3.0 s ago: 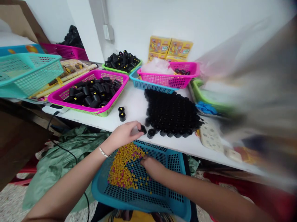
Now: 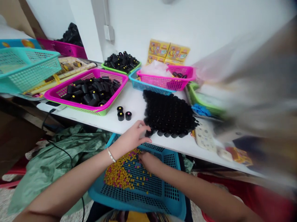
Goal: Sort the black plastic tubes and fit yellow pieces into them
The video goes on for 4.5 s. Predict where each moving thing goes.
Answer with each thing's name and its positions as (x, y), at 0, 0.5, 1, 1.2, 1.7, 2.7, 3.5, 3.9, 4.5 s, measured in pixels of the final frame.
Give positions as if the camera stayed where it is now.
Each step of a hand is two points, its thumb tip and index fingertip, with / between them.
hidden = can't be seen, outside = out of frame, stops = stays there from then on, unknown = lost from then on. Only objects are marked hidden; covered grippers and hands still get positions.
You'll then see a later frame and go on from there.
black plastic tube: (148, 133) (140, 133) (139, 134) (139, 133) (140, 134) (139, 133) (139, 133) (138, 133) (130, 120)
left hand: (150, 137)/(151, 130) (140, 140)/(142, 130) (139, 140)/(142, 128) (138, 141)/(142, 125) (138, 142)/(141, 123) (138, 140)/(140, 119) (138, 140)/(141, 119) (138, 140)/(140, 120) (129, 125)/(131, 117)
right hand: (141, 162)/(139, 163) (145, 164)/(140, 166) (143, 132)/(139, 131) (142, 130)/(138, 133) (142, 130)/(137, 133) (140, 130)/(138, 132) (137, 131)/(137, 131) (137, 131)/(136, 130) (160, 142)/(158, 145)

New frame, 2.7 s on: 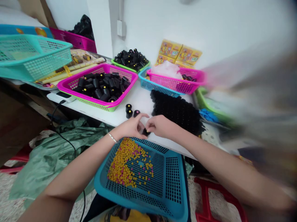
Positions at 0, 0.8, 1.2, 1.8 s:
black plastic tube: (146, 132) (147, 132) (147, 132) (141, 118)
left hand: (147, 139)/(149, 119) (147, 139)/(150, 119) (147, 139)/(150, 119) (138, 123)/(141, 116)
right hand: (149, 129)/(147, 131) (146, 130)/(146, 130) (147, 130)/(146, 129) (173, 143)/(169, 146)

